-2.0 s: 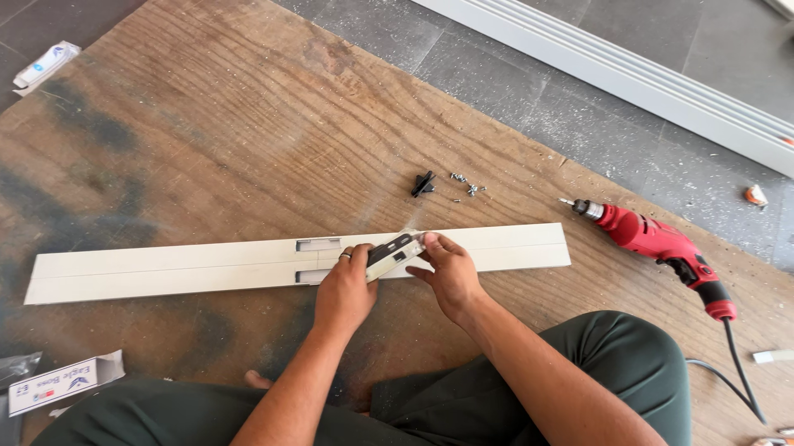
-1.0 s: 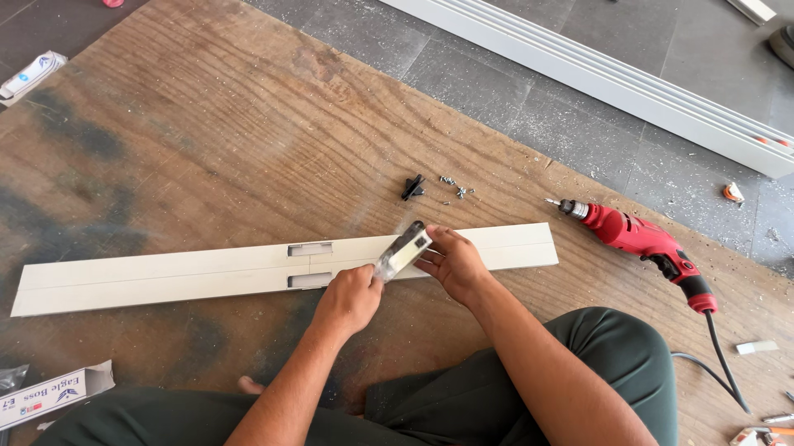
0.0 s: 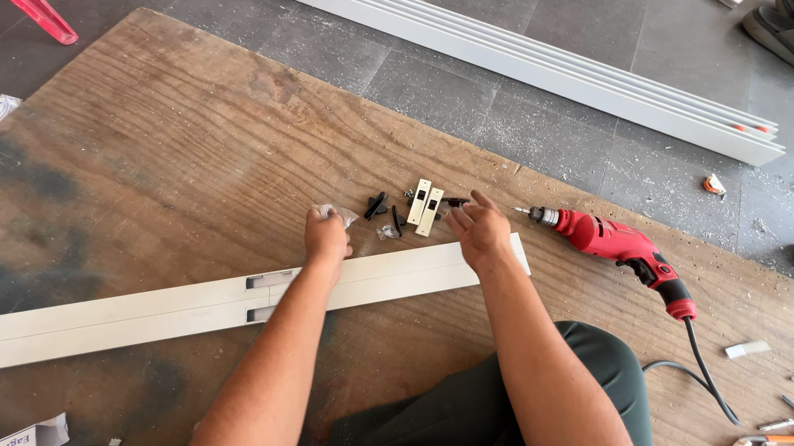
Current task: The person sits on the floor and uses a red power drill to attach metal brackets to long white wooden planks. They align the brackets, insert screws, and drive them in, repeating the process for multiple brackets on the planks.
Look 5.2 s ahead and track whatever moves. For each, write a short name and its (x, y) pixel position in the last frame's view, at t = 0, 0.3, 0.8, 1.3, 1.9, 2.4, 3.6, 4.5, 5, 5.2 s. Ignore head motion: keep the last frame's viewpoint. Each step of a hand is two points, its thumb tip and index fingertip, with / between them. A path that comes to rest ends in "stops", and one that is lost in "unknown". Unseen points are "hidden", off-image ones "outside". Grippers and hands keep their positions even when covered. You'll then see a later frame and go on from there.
clear plastic wrapper: (337, 216) (552, 126) stops
small clear screw packet: (387, 232) (387, 232) (388, 238) (379, 241) (382, 242) (374, 250) (352, 240) (399, 216) (422, 215) (427, 216)
left hand: (340, 216)/(338, 202) (393, 217)/(401, 187) (384, 243)/(381, 233) (372, 239)/(374, 238) (376, 239)/(384, 239) (373, 237)/(379, 241) (347, 225)/(355, 227) (391, 220)/(392, 210) (417, 212)/(419, 209) (418, 217)/(417, 212)
right hand: (471, 209)/(475, 195) (451, 194)/(449, 190) (465, 197)/(463, 183) (388, 235)/(387, 235) (389, 237)/(393, 241) (383, 240)/(387, 234) (380, 258)/(385, 251) (424, 228)/(424, 208) (431, 219)/(431, 211) (433, 217)/(434, 212)

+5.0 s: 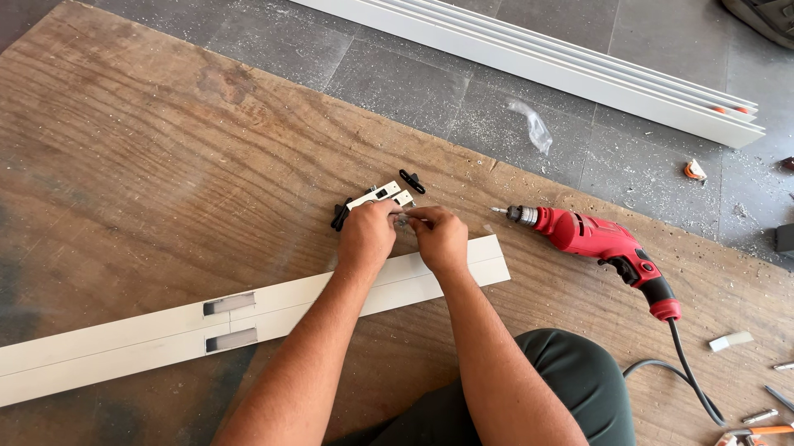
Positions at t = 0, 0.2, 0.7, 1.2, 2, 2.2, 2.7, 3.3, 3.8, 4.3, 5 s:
long white planks with slots: (213, 326) (213, 326) (213, 326) (213, 326) (213, 326) (213, 326) (233, 324) (216, 326) (209, 324) stops
cream latch bracket: (401, 199) (401, 199) (401, 199) (401, 199) (387, 209) (364, 228) (317, 345) (274, 354) (214, 322) (216, 305) (222, 302)
small clear screw packet: (401, 218) (406, 219) (402, 218) (421, 206) (529, 200) stops
left hand: (397, 213)/(399, 209) (398, 218)/(397, 212) (389, 217)/(388, 218) (379, 213)/(375, 205) (373, 226)/(362, 207) (360, 232)/(354, 213) (222, 339)/(210, 317) (271, 316)/(262, 298) (230, 292)/(237, 293) (226, 288)/(227, 289) (229, 294)/(219, 292)
right hand: (411, 219)/(411, 211) (414, 217)/(415, 211) (413, 218)/(414, 212) (427, 210)/(427, 207) (452, 194)/(460, 182) (382, 221)/(391, 195) (339, 311)/(338, 279) (315, 310)/(324, 290) (279, 288)/(288, 286) (278, 297)/(281, 278) (280, 288)/(280, 282)

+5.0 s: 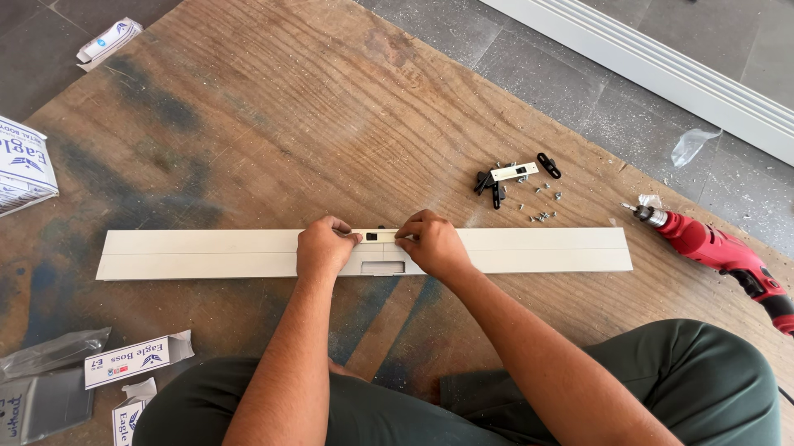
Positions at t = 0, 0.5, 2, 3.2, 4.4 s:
cream latch bracket: (380, 237) (380, 236) (405, 246) stops
cream latch bracket: (515, 171) (515, 171) (393, 251) (383, 269) (406, 278)
left hand: (361, 237)/(349, 234) (359, 236)/(345, 226) (368, 241)/(363, 243) (363, 265)/(342, 271) (357, 281)/(344, 221)
right hand: (403, 241)/(402, 236) (402, 240)/(401, 231) (406, 251)/(407, 244) (402, 266)/(408, 262) (421, 287)/(419, 231)

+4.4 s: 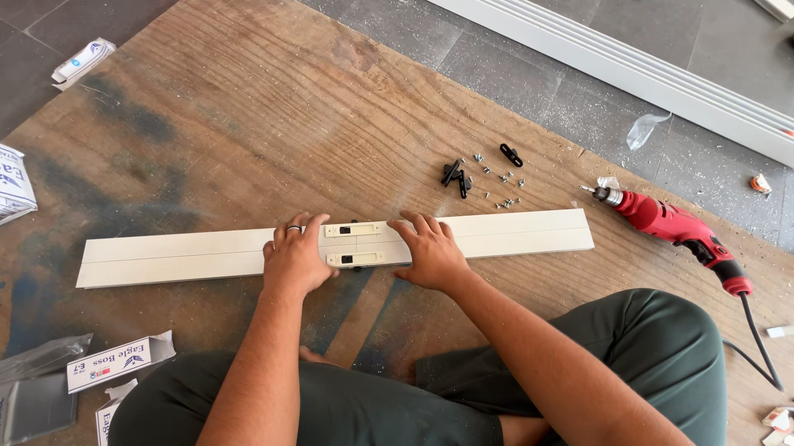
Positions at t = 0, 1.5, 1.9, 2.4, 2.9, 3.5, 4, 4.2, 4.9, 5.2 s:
long white planks with slots: (339, 247) (372, 257) stops
left hand: (335, 274)/(321, 217) (346, 292)/(347, 237) (351, 297)/(350, 241) (353, 299)/(352, 241) (353, 298)/(353, 242) (351, 298)/(350, 241) (356, 295)/(354, 240) (358, 294)/(354, 239) stops
right hand: (397, 276)/(393, 222) (483, 201)/(481, 192) (465, 181)/(464, 172) (467, 191)/(456, 190) (502, 181)/(507, 179) (572, 176)/(573, 174) (570, 180)/(576, 175) (573, 181)/(575, 177) (588, 181)/(602, 168) (681, 229)/(690, 255)

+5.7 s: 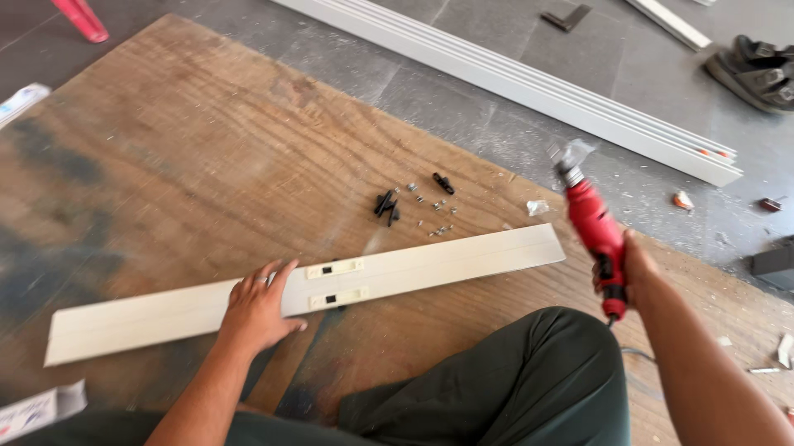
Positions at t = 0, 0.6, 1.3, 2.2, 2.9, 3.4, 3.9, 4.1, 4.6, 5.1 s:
red power drill: (595, 227) (504, 246) (416, 234) (372, 279) (353, 277) (337, 275) (337, 275) (339, 275) stops
left hand: (302, 327)/(293, 259) (325, 307)/(319, 285) (322, 311)/(320, 297) (330, 312)/(328, 297) (331, 311)/(328, 296) (329, 307)/(328, 294) stops
right hand: (630, 228)/(600, 255) (589, 220)/(530, 185) (498, 234)/(471, 203) (424, 285)/(411, 241) (408, 283)/(404, 240) (385, 289)/(376, 247) (390, 291)/(376, 247) (386, 291)/(377, 248) (393, 291)/(374, 248) (389, 293)/(366, 252)

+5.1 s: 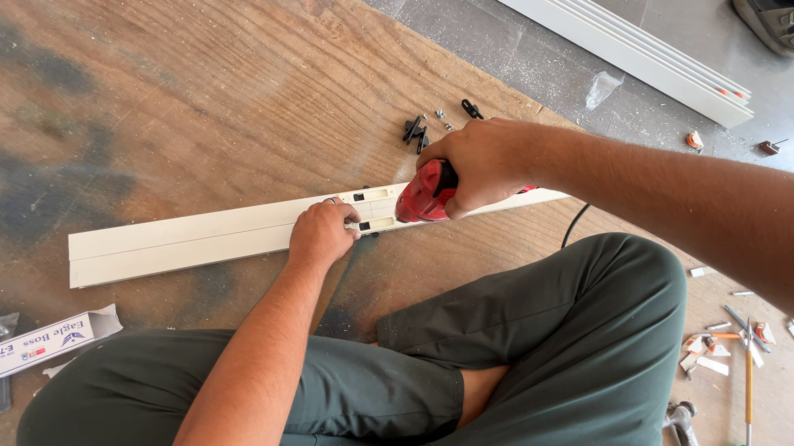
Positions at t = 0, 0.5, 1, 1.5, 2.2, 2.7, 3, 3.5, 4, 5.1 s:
red power drill: (429, 192) (430, 192) (428, 192) (426, 191) (427, 194) (420, 196) (422, 195) (426, 197) (433, 197) (484, 190)
left hand: (358, 236)/(356, 223) (358, 236)/(357, 223) (360, 238)/(358, 225) (358, 236)/(357, 224) (357, 237)/(357, 223) (357, 236)/(357, 223) (358, 238)/(357, 224) (359, 237)/(358, 225) (392, 229)/(388, 212) (400, 228)/(392, 220)
right hand: (458, 217)/(425, 175) (460, 216)/(425, 175) (460, 217)/(421, 177) (460, 215)/(422, 175) (464, 215)/(422, 180) (460, 217)/(414, 180) (457, 218)/(417, 181) (462, 218)/(421, 183) (449, 219)/(431, 186) (473, 204)/(463, 176)

